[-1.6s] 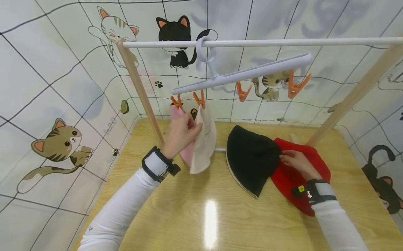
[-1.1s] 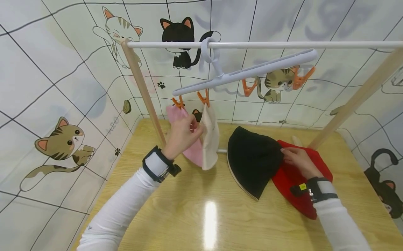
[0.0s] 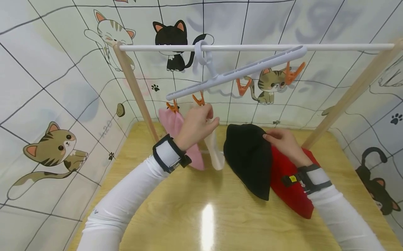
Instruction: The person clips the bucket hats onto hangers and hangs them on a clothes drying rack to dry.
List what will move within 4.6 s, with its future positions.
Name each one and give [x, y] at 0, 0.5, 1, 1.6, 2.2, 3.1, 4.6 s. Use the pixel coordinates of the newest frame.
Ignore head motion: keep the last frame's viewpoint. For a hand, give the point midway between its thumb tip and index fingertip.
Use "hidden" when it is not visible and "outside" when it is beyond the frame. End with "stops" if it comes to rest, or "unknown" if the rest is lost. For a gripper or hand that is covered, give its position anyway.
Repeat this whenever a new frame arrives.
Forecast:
black bucket hat: [249, 158] [256, 150] [256, 143] [249, 137] [247, 135] [245, 137] [239, 138]
left hand: [217, 119] [228, 107] [240, 94] [248, 93] [254, 90] [253, 86] [242, 94]
right hand: [267, 134] [267, 129] [271, 121] [264, 113] [257, 108] [252, 113] [248, 105]

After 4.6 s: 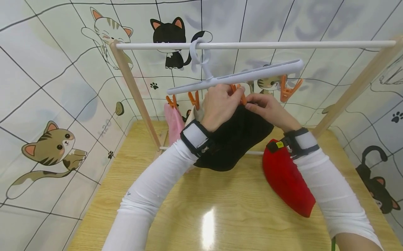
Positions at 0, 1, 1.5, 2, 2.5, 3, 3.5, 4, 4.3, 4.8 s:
black bucket hat: [237, 138] [238, 131] [236, 128] [228, 128] stops
red bucket hat: [287, 177] [287, 177] [287, 177] [287, 177] [287, 177] [287, 177] [287, 177] [292, 163] [293, 165] [293, 168]
pale blue hanger with orange clips: [234, 78] [233, 81] [230, 80] [225, 77] stops
left hand: [241, 94] [242, 96] [239, 100] [228, 102] [224, 108] [217, 112] [214, 120] stops
right hand: [247, 104] [244, 98] [250, 97] [274, 119] [304, 139] [322, 157] [317, 159] [316, 158] [313, 156] [308, 155]

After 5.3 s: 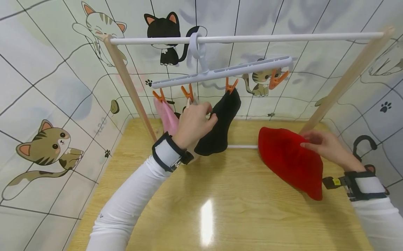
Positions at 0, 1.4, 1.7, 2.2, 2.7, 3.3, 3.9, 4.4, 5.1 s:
red bucket hat: [292, 160] [284, 143] [282, 140] [276, 134] [269, 127] [266, 125] [269, 127] [271, 132] [270, 133]
left hand: [215, 114] [233, 107] [239, 106] [252, 102] [266, 91] [279, 82] [287, 83] [287, 88] [285, 87]
right hand: [304, 141] [293, 125] [291, 120] [289, 111] [280, 101] [276, 85] [277, 86] [279, 91] [282, 92]

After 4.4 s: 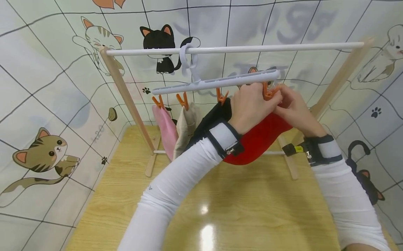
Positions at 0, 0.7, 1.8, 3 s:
red bucket hat: [259, 137] [259, 138] [258, 134] [244, 137]
pale blue hanger with orange clips: [215, 83] [214, 84] [211, 84] [200, 85]
left hand: [274, 95] [272, 94] [270, 96] [259, 117]
right hand: [268, 97] [271, 98] [273, 91] [265, 88]

